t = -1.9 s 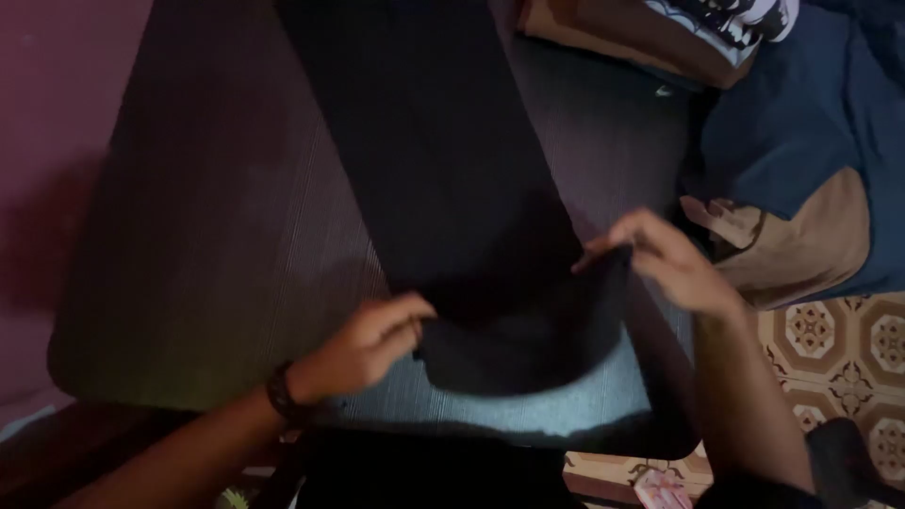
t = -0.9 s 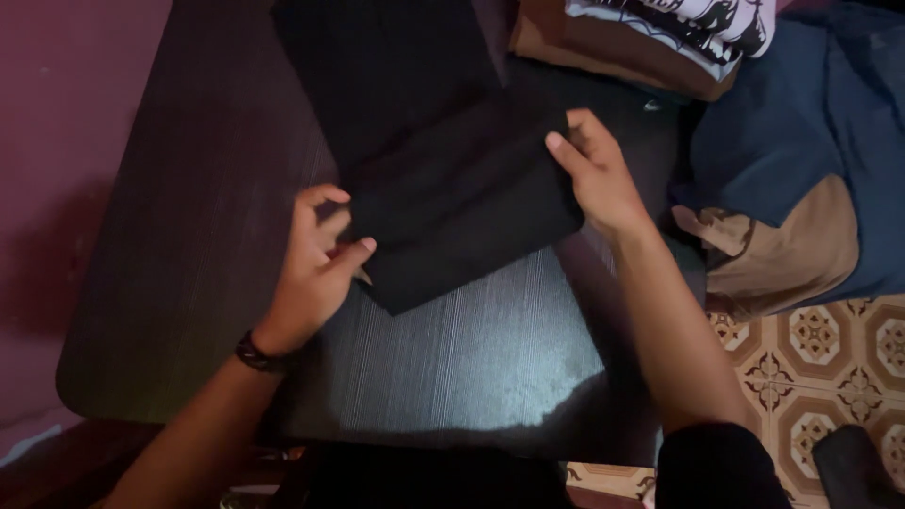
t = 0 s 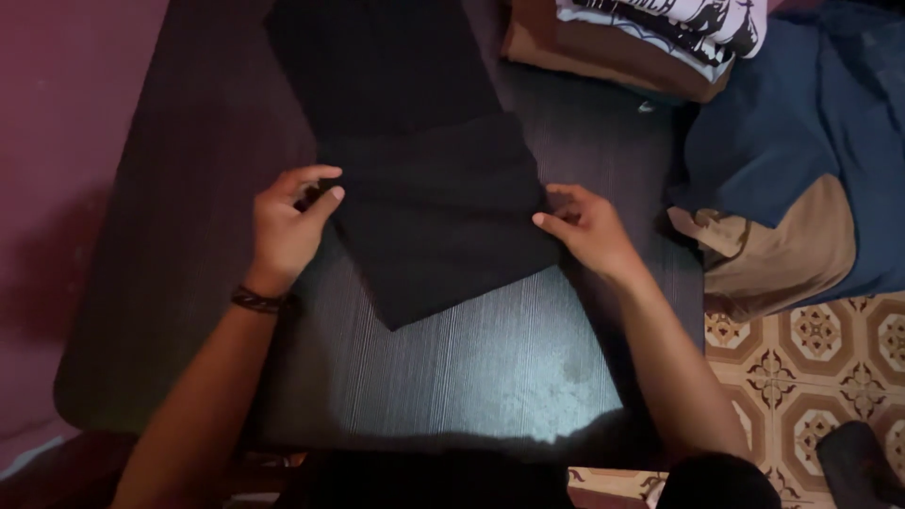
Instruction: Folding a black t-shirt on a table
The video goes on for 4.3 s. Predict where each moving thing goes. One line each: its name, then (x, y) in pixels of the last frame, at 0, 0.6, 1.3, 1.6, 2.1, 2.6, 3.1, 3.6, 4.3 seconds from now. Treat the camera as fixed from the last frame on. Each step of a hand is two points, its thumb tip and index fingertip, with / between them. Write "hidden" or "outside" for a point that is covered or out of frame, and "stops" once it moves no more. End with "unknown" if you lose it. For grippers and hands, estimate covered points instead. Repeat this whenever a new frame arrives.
black t-shirt: (410, 141) (415, 147) (415, 147) (415, 147) (415, 147) (415, 147) (415, 147) (415, 147) (435, 138)
left hand: (341, 190)/(336, 168) (352, 198)/(341, 159) (434, 268)/(410, 191) (432, 261)/(408, 187) (447, 336)/(426, 225) (448, 328)/(429, 221) (430, 250)/(386, 180) (425, 244)/(388, 180) (414, 231)/(391, 185)
right hand: (530, 220)/(542, 191) (553, 212)/(562, 187) (471, 192)/(482, 146) (529, 178)/(545, 138) (463, 266)/(473, 208) (511, 243)/(541, 186) (464, 189)/(494, 140) (551, 142)/(556, 128) (554, 212)/(554, 209)

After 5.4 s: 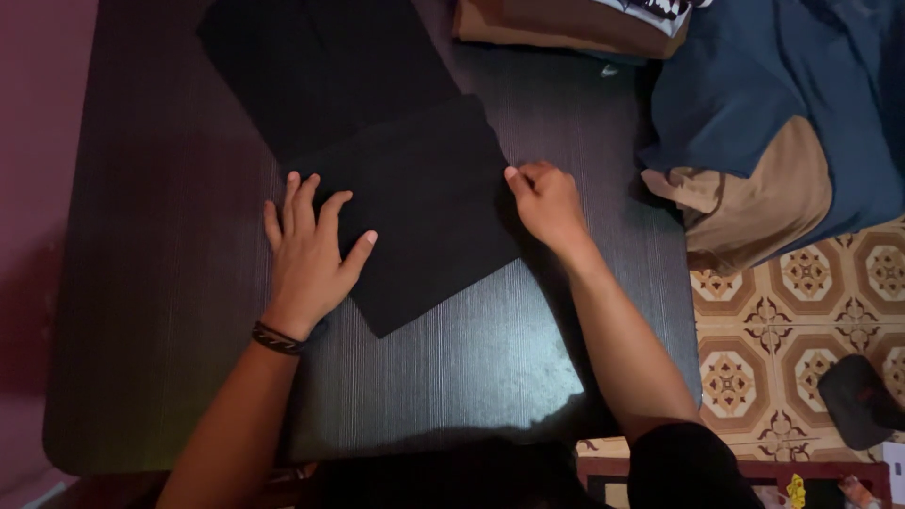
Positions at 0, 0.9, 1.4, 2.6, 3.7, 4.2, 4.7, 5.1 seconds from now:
left hand: (374, 234)/(347, 195) (371, 236)/(345, 197) (370, 235)/(346, 197) (371, 235)/(347, 197) (385, 246)/(348, 192) (368, 220)/(328, 175) (295, 181)/(291, 178) (293, 181)/(278, 167)
right hand: (508, 170)/(511, 184) (503, 191)/(517, 192) (518, 230)/(527, 204) (504, 191)/(519, 189) (457, 204)/(456, 167) (479, 153)/(492, 130) (475, 85)/(479, 84) (464, 95)/(478, 82)

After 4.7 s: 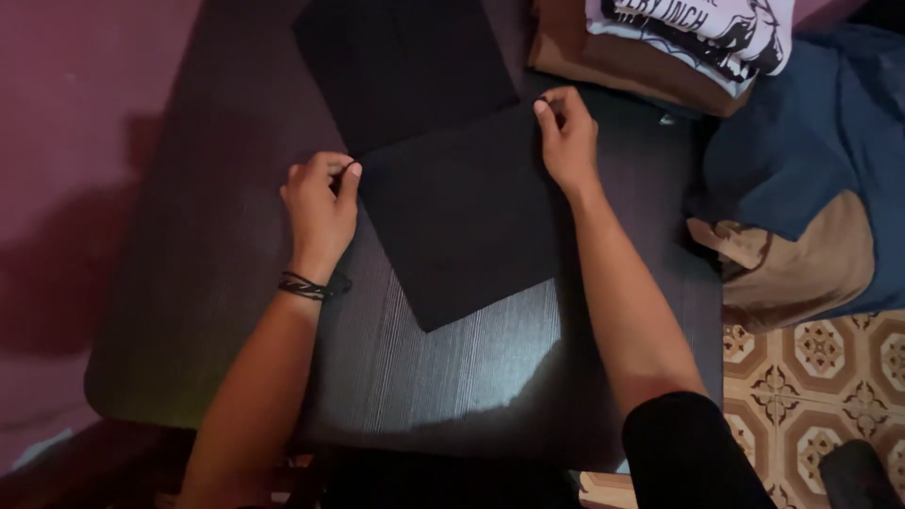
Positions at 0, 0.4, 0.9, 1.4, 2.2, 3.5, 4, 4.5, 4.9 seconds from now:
black t-shirt: (438, 139) (436, 138) (432, 138) (432, 138) (432, 138) (466, 250) (466, 238) (458, 205) (455, 192)
left hand: (355, 168)/(352, 164) (354, 167)/(343, 152) (435, 236)/(404, 160) (443, 251)/(417, 168) (456, 323)/(460, 219) (429, 460)/(484, 381) (441, 363)/(468, 367) (436, 315)/(425, 254) (398, 259)/(390, 212)
right hand: (541, 103)/(545, 103) (529, 111)/(544, 101) (451, 179)/(460, 129) (503, 195)/(521, 144) (540, 244)/(562, 192) (601, 389)/(559, 342) (614, 342)/(595, 330) (557, 276)/(564, 208) (555, 198)/(544, 175)

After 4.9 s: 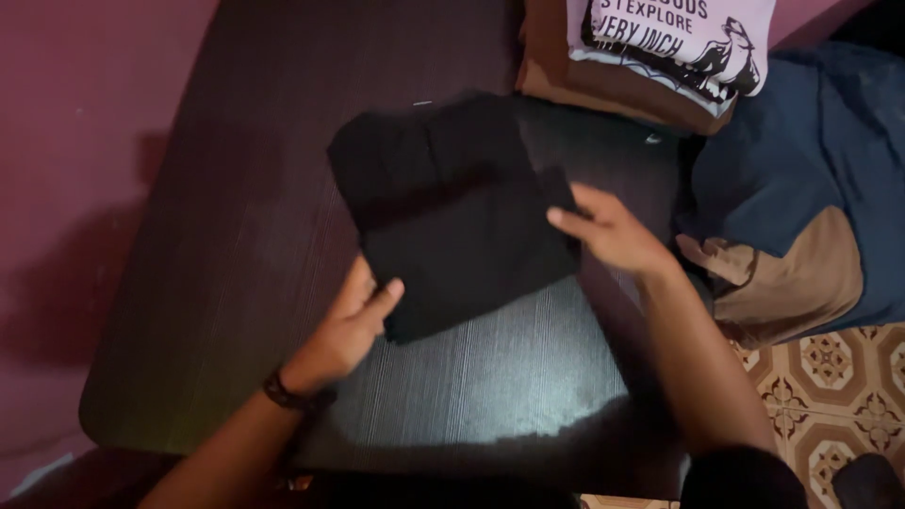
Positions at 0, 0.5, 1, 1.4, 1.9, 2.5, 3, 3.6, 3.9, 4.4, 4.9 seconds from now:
black t-shirt: (452, 215) (447, 194) (439, 196) (439, 184) (439, 184) (439, 184) (448, 200) (458, 204) stops
left hand: (398, 283)/(389, 237) (385, 202)/(332, 148) (377, 209)/(324, 155) (436, 266)/(428, 214) (450, 294)/(430, 210) (452, 265)/(408, 183) (448, 282)/(424, 189) (398, 193)/(377, 171) (380, 207)/(354, 198) (368, 208)/(359, 205) (376, 222)/(358, 219)
right hand: (551, 217)/(540, 196) (515, 138)/(526, 121) (520, 152)/(531, 130) (426, 252)/(420, 209) (532, 228)/(545, 188) (443, 209)/(438, 167) (458, 193)/(475, 145) (581, 198)/(589, 205) (538, 235)/(555, 231) (554, 232)/(554, 236) (542, 251)/(556, 253)

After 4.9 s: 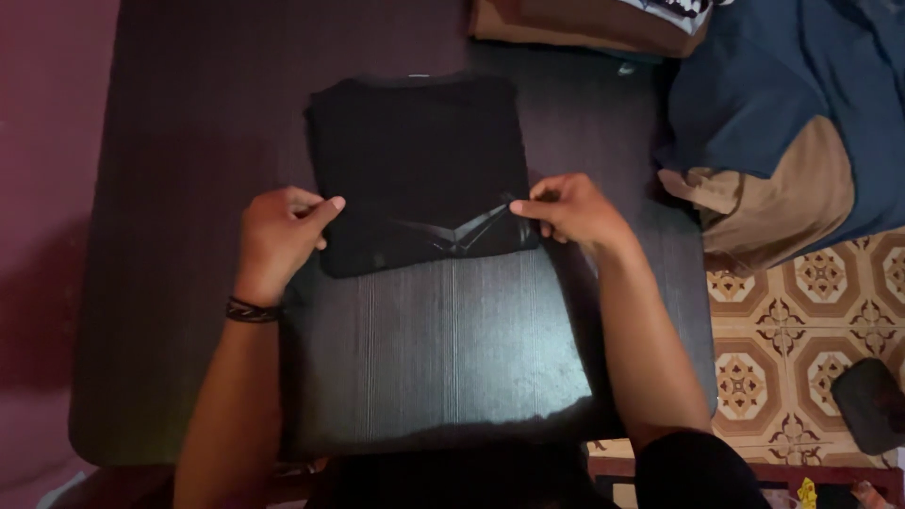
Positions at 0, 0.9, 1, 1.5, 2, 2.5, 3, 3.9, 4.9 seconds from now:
left hand: (339, 200)/(322, 200) (342, 237)/(332, 234) (341, 240)/(333, 234) (333, 247)/(325, 239) (337, 283)/(336, 247) (338, 200)/(327, 217) (326, 182)/(332, 195) (318, 149)/(302, 147) (411, 192)/(377, 132)
right hand: (516, 209)/(531, 209) (522, 219)/(532, 196) (525, 216)/(535, 197) (525, 215)/(534, 197) (524, 216)/(533, 198) (517, 181)/(532, 179) (494, 131)/(513, 134) (485, 106)/(500, 92) (446, 174)/(461, 125)

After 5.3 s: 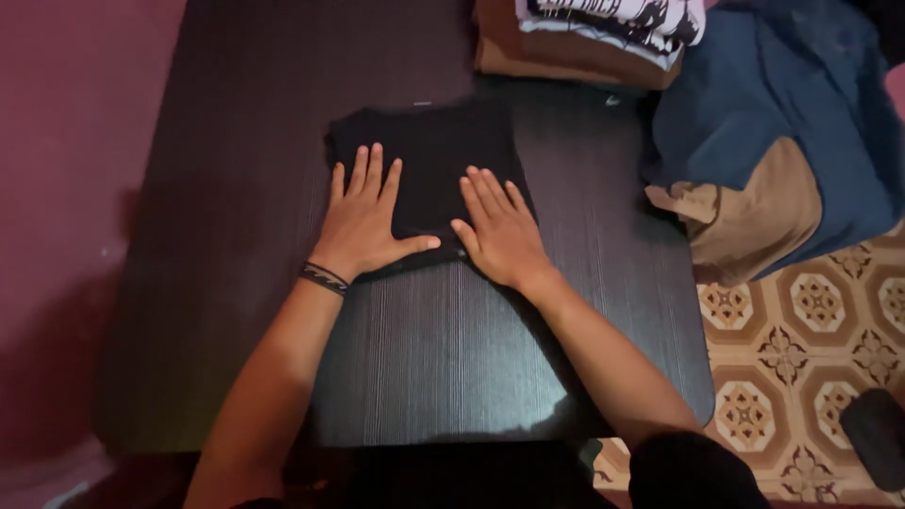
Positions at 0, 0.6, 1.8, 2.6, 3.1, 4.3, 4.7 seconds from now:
black t-shirt: (427, 184) (449, 221) stops
left hand: (435, 247)/(398, 162) (435, 204)/(412, 160) (347, 184)/(343, 175) (337, 167)/(329, 149) (349, 171)/(344, 160) (412, 188)/(387, 150) (414, 193)/(380, 154)
right hand: (453, 225)/(463, 181) (464, 220)/(483, 180) (491, 162)/(513, 142) (490, 162)/(510, 140) (489, 162)/(507, 141) (487, 159)/(504, 134) (487, 163)/(514, 136)

